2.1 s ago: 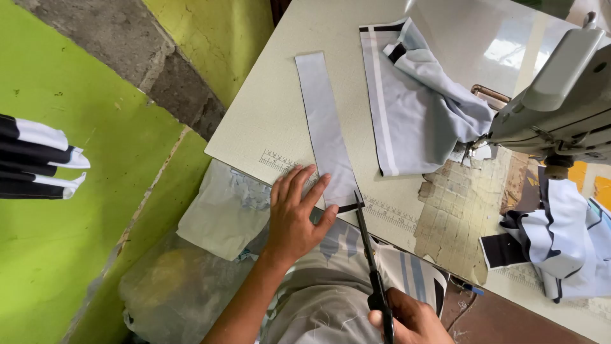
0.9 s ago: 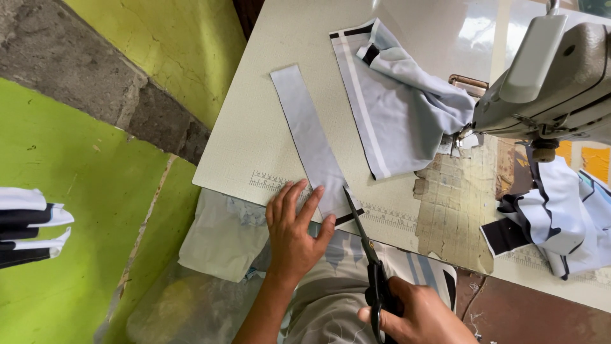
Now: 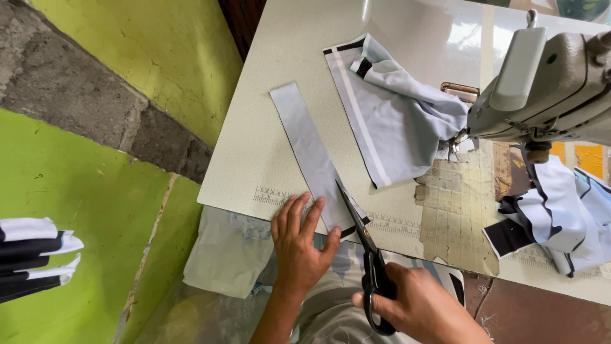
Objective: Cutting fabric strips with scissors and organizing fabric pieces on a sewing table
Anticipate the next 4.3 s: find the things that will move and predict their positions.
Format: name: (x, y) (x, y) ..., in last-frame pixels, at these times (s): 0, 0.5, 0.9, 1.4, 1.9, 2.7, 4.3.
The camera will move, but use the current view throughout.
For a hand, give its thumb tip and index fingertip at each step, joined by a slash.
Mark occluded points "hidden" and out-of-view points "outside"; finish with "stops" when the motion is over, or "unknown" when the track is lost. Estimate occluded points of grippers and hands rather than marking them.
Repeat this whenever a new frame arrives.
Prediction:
black-handled scissors: (369, 251) (367, 243) (361, 233) (361, 232) (357, 223) (352, 210) (475, 307)
left hand: (337, 229)/(323, 200) (336, 229)/(322, 200) (336, 229)/(322, 200) (336, 229)/(322, 200) (335, 229)/(321, 200) (334, 228)/(322, 199) (343, 215)/(341, 201)
right hand: (353, 297)/(384, 297) (351, 288)/(392, 291) (341, 276)/(378, 279) (343, 279)/(377, 282) (338, 264)/(373, 267) (339, 251)/(367, 255) (483, 342)/outside

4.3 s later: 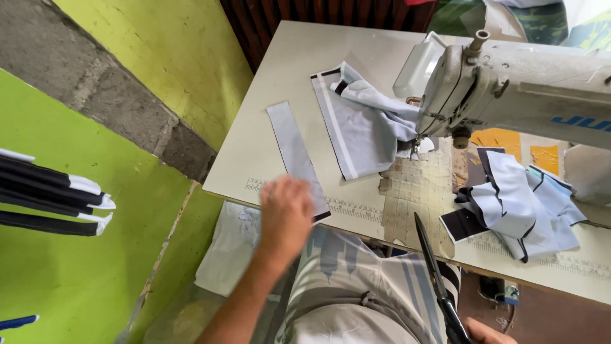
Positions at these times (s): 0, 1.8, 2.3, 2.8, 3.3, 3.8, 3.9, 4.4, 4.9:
black-handled scissors: (442, 296) hidden hidden (419, 274) (421, 176) (414, 175) stops
large gray fabric panel with black border: (363, 124) (359, 123) (304, 154) (313, 157) (310, 150) (301, 159) (305, 164) (315, 184) (309, 181)
left hand: (313, 199)/(314, 189) (363, 143)/(350, 117) (296, 163)/(287, 141) (308, 98)/(311, 101) (304, 134)/(296, 117) (298, 151)/(294, 132) (300, 157)/(297, 138) (318, 179)/(320, 157) (301, 174)/(303, 152)

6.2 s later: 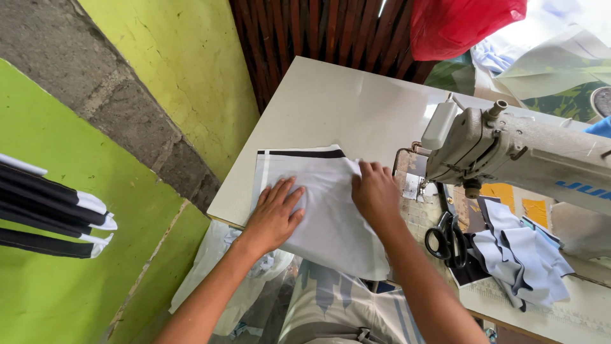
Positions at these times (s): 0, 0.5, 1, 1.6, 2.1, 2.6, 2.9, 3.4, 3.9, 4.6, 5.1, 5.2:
large gray fabric panel with black border: (323, 208) (324, 211) (324, 209) (324, 206) (336, 186) (332, 174) (335, 176) (345, 174) stops
left hand: (303, 213)/(302, 191) (303, 212)/(304, 191) (304, 211)/(303, 191) (303, 213)/(304, 191) (323, 178)/(320, 159) (329, 170)/(320, 150) (332, 176)/(322, 153) (366, 219)/(353, 189) (270, 134)/(273, 139) (274, 133)/(277, 133) (274, 132)/(275, 127) (274, 132)/(275, 128)
right hand: (354, 181)/(358, 169) (352, 163)/(353, 151) (346, 166)/(347, 148) (369, 146)/(367, 133) (363, 143)/(360, 132) (340, 152)/(352, 138) (349, 173)/(360, 153) (444, 248)/(458, 237) (433, 247)/(435, 227) (349, 259)/(348, 233) stops

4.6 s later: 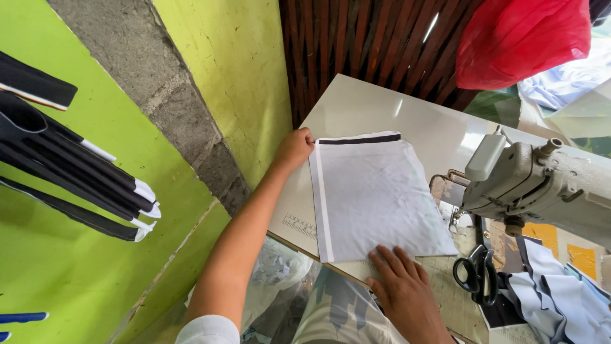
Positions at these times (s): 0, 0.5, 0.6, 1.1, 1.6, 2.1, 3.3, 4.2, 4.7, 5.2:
black-handled scissors: (479, 256) (479, 256) (479, 256) (479, 256) (479, 256) (479, 256) (480, 258) (408, 334) (362, 321) (364, 317)
left hand: (308, 145)/(310, 146) (307, 145)/(308, 140) (308, 145)/(308, 140) (303, 145)/(308, 143) (302, 145)/(307, 139) (310, 152)/(312, 146) (289, 161)/(307, 152) (322, 245)/(319, 222) (324, 253)/(322, 230) (325, 253)/(323, 228)
right hand: (370, 281)/(371, 254) (368, 283)/(372, 254) (369, 284)/(372, 254) (372, 285)/(378, 254) (374, 288)/(380, 255) (375, 288)/(379, 256) (470, 273)/(484, 295) (397, 332)/(396, 327) outside outside

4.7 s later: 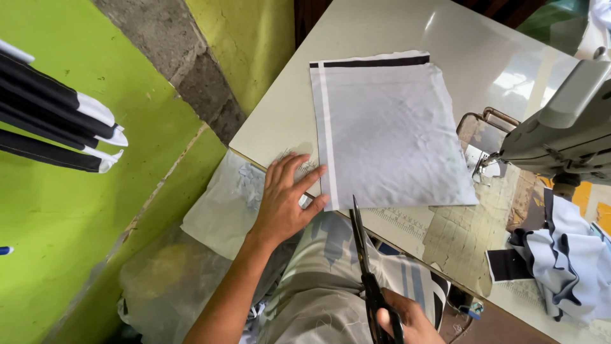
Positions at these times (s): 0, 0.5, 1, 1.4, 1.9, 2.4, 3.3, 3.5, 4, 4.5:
black-handled scissors: (368, 277) (370, 273) (367, 273) (367, 271) (367, 271) (367, 272) (364, 249) (363, 236) (362, 227) (360, 213)
right hand: (376, 302)/(365, 314) (374, 306)/(386, 320) (370, 306)/(387, 319) (371, 304)/(385, 321) (368, 304)/(386, 320) (367, 306)/(380, 320) (363, 277)/(375, 296) (362, 262)/(372, 282) (363, 249)/(368, 269) (358, 232)/(373, 254)

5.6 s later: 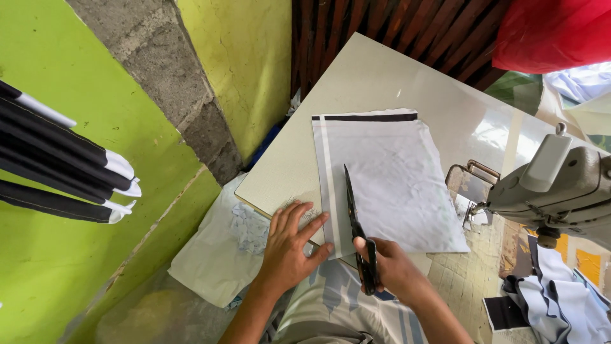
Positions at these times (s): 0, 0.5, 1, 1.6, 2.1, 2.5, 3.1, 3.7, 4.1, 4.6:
black-handled scissors: (356, 227) (355, 213) (353, 205) (351, 195) (349, 183) (347, 170) (345, 162) (343, 159) (375, 175) (431, 190)
left hand: (330, 244)/(327, 215) (329, 244)/(327, 214) (328, 244)/(327, 215) (330, 244)/(327, 216) (331, 245)/(327, 216) (330, 244)/(326, 216) (330, 245)/(326, 216) (330, 245)/(326, 216) (329, 242)/(320, 219) (317, 128)/(315, 126)
right hand: (354, 238)/(364, 265) (352, 220)/(360, 248) (350, 210)/(358, 238) (347, 199)/(356, 227) (343, 187)/(357, 214) (345, 170)/(353, 204) (340, 159)/(349, 194) (338, 157)/(349, 186) (385, 197)/(372, 193) (426, 225)/(439, 219)

